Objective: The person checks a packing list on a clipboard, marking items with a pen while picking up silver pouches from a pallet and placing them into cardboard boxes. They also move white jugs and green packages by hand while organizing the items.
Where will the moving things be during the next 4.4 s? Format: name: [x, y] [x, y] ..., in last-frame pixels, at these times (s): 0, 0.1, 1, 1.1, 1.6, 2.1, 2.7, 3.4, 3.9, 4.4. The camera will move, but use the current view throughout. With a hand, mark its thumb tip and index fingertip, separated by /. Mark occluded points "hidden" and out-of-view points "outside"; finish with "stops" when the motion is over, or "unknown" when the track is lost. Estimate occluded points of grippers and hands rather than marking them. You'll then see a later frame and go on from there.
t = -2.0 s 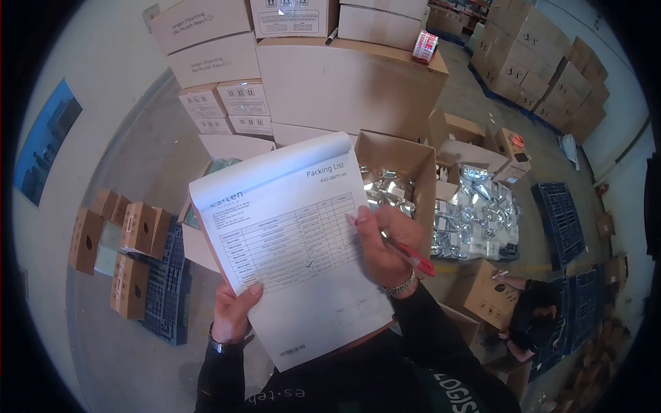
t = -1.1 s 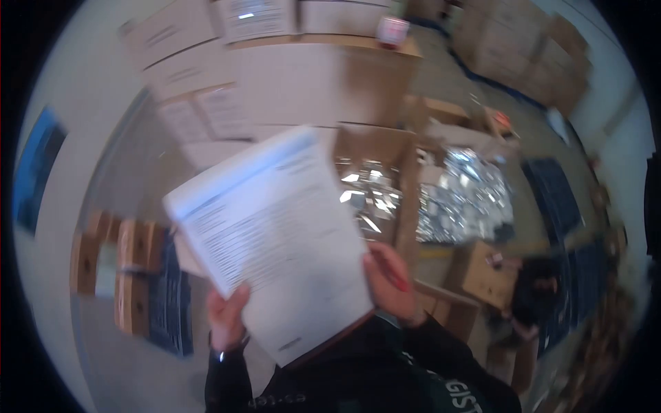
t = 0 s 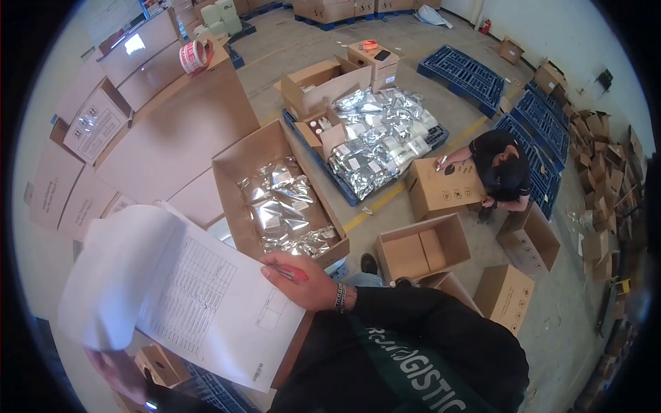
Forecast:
clipboard with packing list: [207, 301] [200, 304] [201, 296] [201, 295] [205, 301] [201, 303] [193, 314] [277, 364] [298, 369] [276, 352]
red pen: [286, 272] [287, 267] [287, 265] [284, 263] [286, 264] [309, 242] [291, 251] [291, 254] [295, 258] [287, 269]
left hand: [102, 343]/[90, 317] [195, 380]/[167, 334] [196, 338]/[192, 319] [197, 339]/[193, 320] [203, 343]/[193, 326] [198, 340]/[183, 326] [193, 345]/[182, 334] [271, 372]/[269, 366] [298, 378]/[297, 380] [282, 366]/[278, 366]
right hand: [268, 272]/[263, 267] [267, 270]/[262, 263] [263, 270]/[254, 262] [259, 267]/[252, 263] [264, 270]/[257, 266] [288, 249]/[279, 246] [276, 260]/[269, 262] [277, 263]/[273, 265] [278, 269]/[275, 263] [284, 270]/[277, 260]

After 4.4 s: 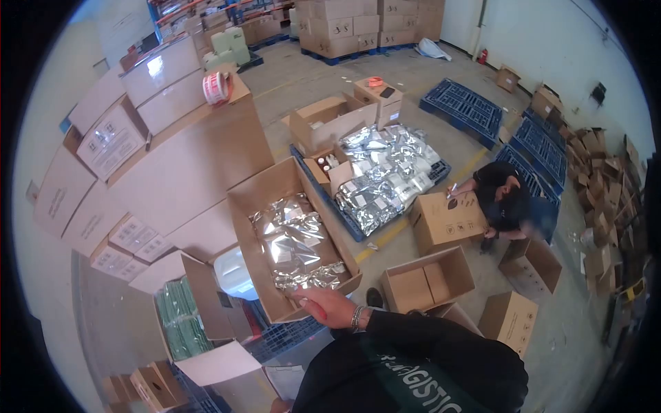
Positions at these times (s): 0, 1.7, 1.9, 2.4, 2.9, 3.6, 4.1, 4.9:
clipboard with packing list: [284, 382] [223, 350] [207, 315] [271, 250] [321, 192] [359, 128] [378, 103] [351, 123]
red pen: [308, 301] [341, 180] [349, 167] [350, 202] [362, 200] [412, 103] [428, 89] [347, 107]
left hand: [290, 395]/[285, 396] [229, 373]/[220, 375] [206, 337]/[190, 341] [269, 274]/[257, 269] [311, 220]/[300, 209] [356, 144]/[348, 140] [378, 114]/[364, 112] [337, 123]/[333, 130]
right hand: [305, 303]/[298, 293] [339, 179]/[336, 185] [342, 169]/[339, 175] [352, 216]/[355, 222] [371, 215]/[383, 218] [395, 95]/[389, 98] [409, 80]/[414, 86] [351, 111]/[354, 113]

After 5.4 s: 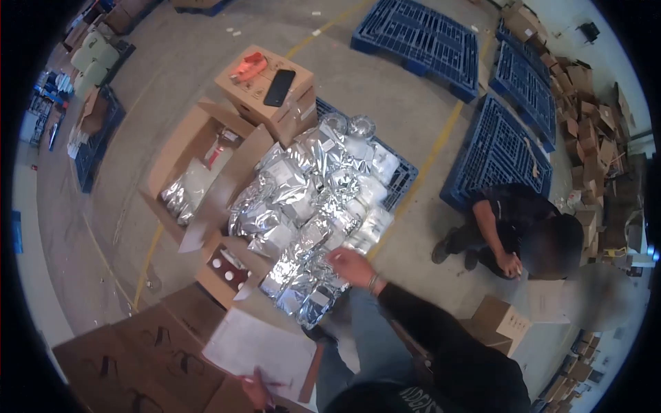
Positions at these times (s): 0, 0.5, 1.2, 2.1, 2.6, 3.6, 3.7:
clipboard with packing list: [263, 353] [284, 343] [310, 330] outside outside outside outside
red pen: [266, 383] hidden hidden outside outside outside outside
silver pouch: [322, 157] [322, 157] [327, 176] [276, 338] outside outside outside

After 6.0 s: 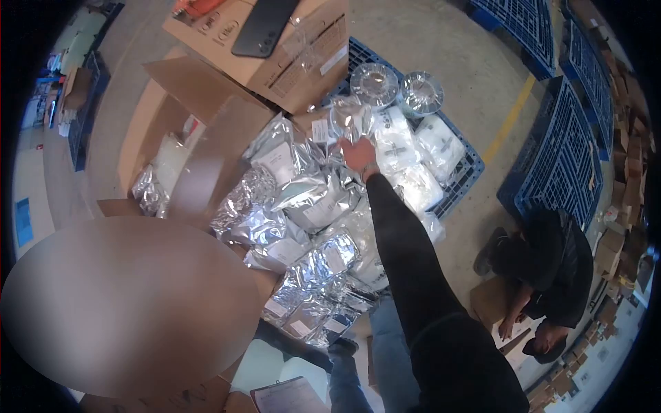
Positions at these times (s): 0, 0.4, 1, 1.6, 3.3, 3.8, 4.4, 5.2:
silver pouch: hidden [415, 211] outside outside hidden hidden hidden hidden

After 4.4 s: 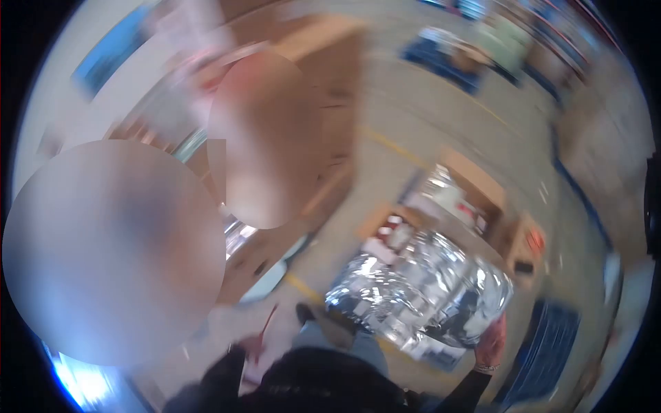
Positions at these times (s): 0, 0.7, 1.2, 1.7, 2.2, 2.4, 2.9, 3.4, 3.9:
clipboard with packing list: [274, 341] [237, 355] [232, 368] [178, 345] [134, 298] [128, 281] [112, 195] [109, 157] [153, 184]
red pen: hidden hidden [242, 388] [175, 364] [126, 316] [117, 294] [97, 211] [101, 176] [138, 200]
silver pouch: [470, 307] [175, 246] [198, 257] [200, 251] [200, 251] [200, 251] [200, 251] [200, 251] hidden
left hand: [264, 350]/[260, 350] [238, 364]/[239, 366] [235, 378]/[234, 377] [173, 355]/[174, 356] [127, 306]/[128, 305] [118, 291]/[118, 287] [97, 199]/[107, 187] [99, 166]/[105, 163] [140, 191]/[146, 191]
right hand: [484, 320]/[490, 307] [165, 241]/[172, 235] [198, 265]/[190, 256] [200, 271]/[191, 256] [225, 215]/[243, 206] [232, 216]/[251, 209] [120, 208]/[129, 199] [181, 207]/[192, 204] [174, 232]/[182, 233]

